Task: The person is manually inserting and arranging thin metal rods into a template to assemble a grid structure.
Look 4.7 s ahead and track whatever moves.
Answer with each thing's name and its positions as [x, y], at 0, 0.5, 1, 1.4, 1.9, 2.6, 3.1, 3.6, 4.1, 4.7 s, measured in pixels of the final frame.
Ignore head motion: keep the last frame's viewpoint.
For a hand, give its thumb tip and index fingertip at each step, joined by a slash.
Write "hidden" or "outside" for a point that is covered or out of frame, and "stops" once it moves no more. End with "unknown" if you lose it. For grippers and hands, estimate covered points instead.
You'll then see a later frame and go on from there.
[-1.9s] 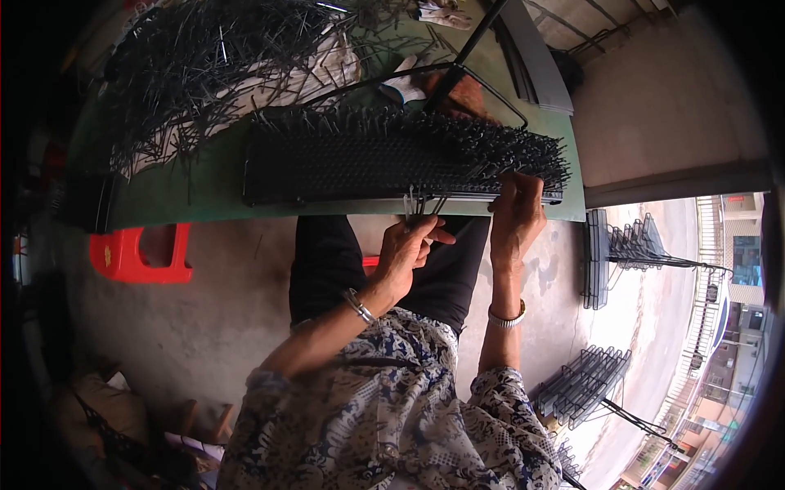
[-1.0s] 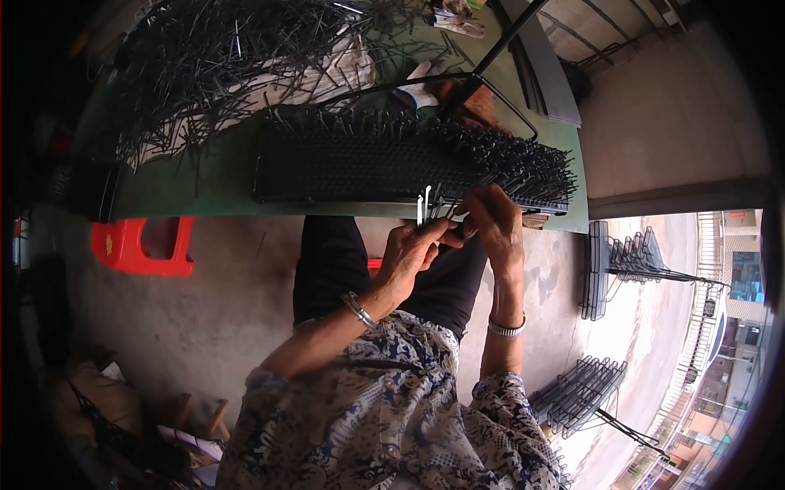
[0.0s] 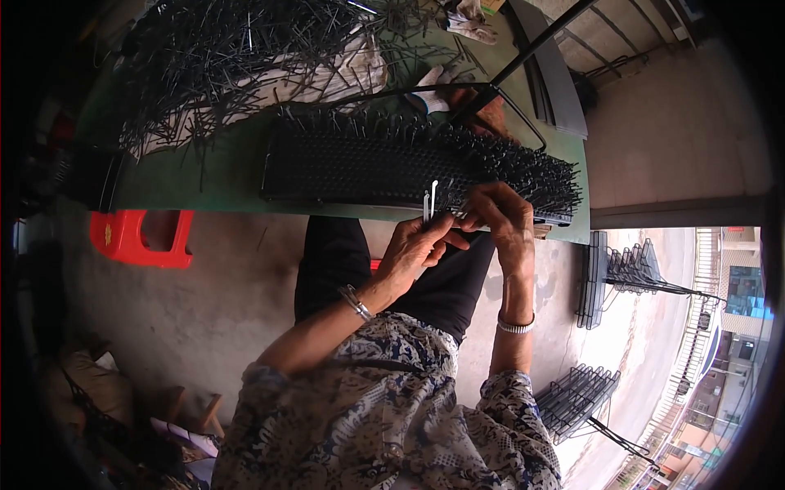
black perforated template rack: [417, 167] [417, 167] [417, 167] [417, 167] [421, 164] [428, 167] [439, 167] [455, 173] stops
small bunch of thin metal rods: [429, 209] [424, 210] [424, 217] [405, 206] [255, 158] [247, 157] [277, 160] [428, 200] [434, 212] [445, 215]
left hand: [447, 214]/[458, 229] [432, 213]/[443, 228] [435, 216]/[449, 233] [411, 208]/[420, 233] [267, 156]/[284, 160] [252, 158]/[259, 169] [282, 163]/[292, 173] [432, 206]/[450, 225] [441, 221]/[447, 244] [444, 220]/[458, 241]
right hand: [480, 191]/[473, 192] [495, 158]/[499, 153] [489, 156]/[488, 153] [483, 149]/[481, 144] [485, 154]/[486, 145] [480, 201]/[451, 213] [507, 203]/[484, 210] [508, 197]/[488, 196] [534, 98]/[527, 86] [491, 124]/[490, 116]

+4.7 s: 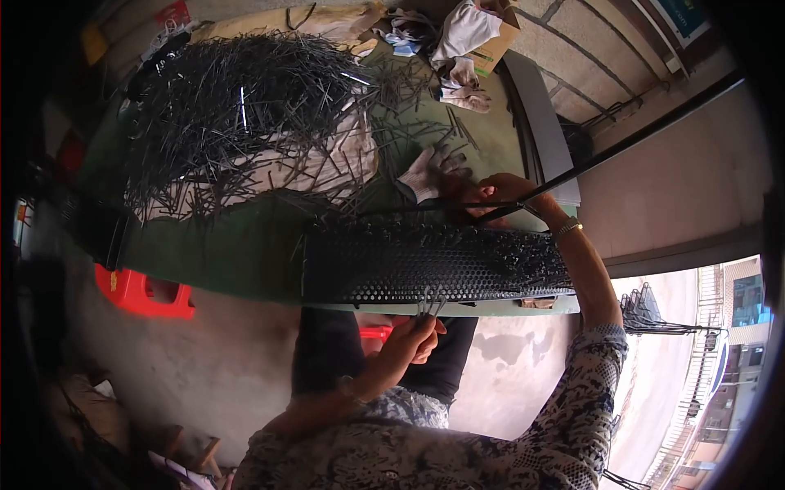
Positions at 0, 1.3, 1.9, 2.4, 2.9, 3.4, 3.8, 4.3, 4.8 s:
small bunch of thin metal rods: [429, 310] [428, 300] [443, 315] [426, 306] [420, 301] [435, 306] [444, 306] [450, 313] [457, 316]
left hand: [428, 316]/[441, 333] [439, 308]/[449, 314] [452, 320]/[463, 332] [433, 307]/[443, 316] [428, 304]/[440, 312] [441, 309]/[450, 322] [451, 314]/[464, 320] [457, 321]/[471, 327] [460, 325]/[475, 339]
right hand: [479, 202]/[479, 192] [497, 267]/[490, 261] [475, 309]/[474, 310] [523, 261]/[521, 258] [523, 256]/[522, 255] [499, 254]/[499, 250] [488, 285]/[487, 278] [534, 270]/[532, 266] [522, 268]/[519, 264]

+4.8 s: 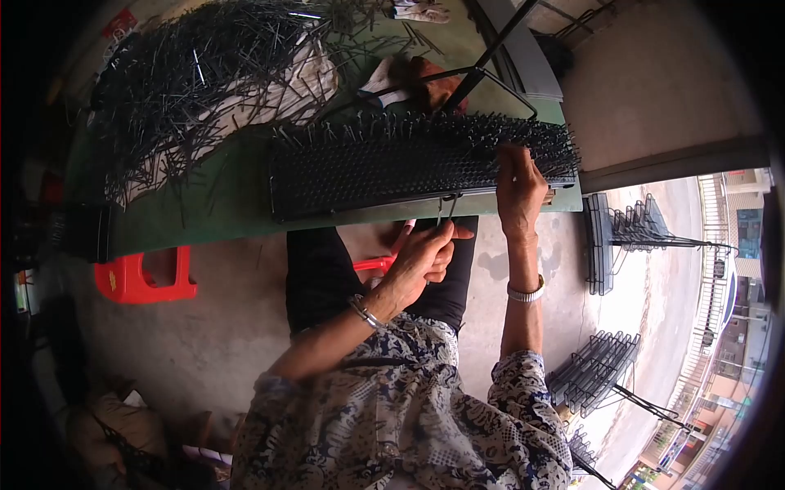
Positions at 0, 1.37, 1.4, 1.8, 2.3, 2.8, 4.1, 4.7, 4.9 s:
small bunch of thin metal rods: [445, 213] [427, 197] [428, 197] [444, 203] [467, 222] [458, 214] hidden hidden hidden
left hand: [449, 222]/[470, 239] [435, 204]/[455, 213] [435, 203]/[454, 214] [447, 213]/[461, 237] [459, 227]/[469, 250] [453, 223]/[470, 241] [400, 187]/[458, 199] [385, 185]/[447, 191] [404, 194]/[426, 183]
right hand: [508, 154]/[503, 149] [521, 169]/[517, 166] [521, 167]/[518, 163] [495, 161]/[494, 153] [487, 203]/[485, 202] [522, 163]/[522, 162] [527, 171]/[525, 168] [507, 171]/[506, 167] [504, 169]/[502, 164]

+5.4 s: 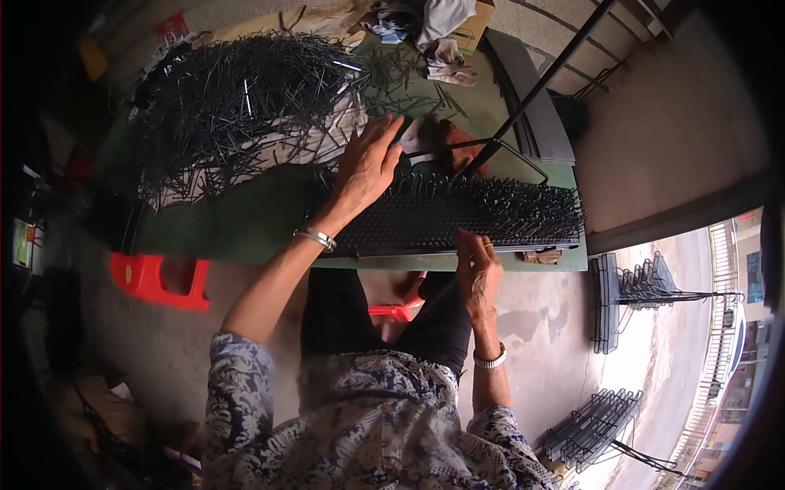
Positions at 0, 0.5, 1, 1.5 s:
stained orange-pink rag: [460, 147] [464, 154] [434, 95] [333, 112]
left hand: [400, 149]/[401, 121] [444, 148]/[458, 147] [408, 36]/[417, 54] [290, 95]/[353, 85]
right hand: [465, 240]/[464, 233] [449, 246]/[449, 238] [451, 213]/[447, 200] [337, 90]/[342, 81]

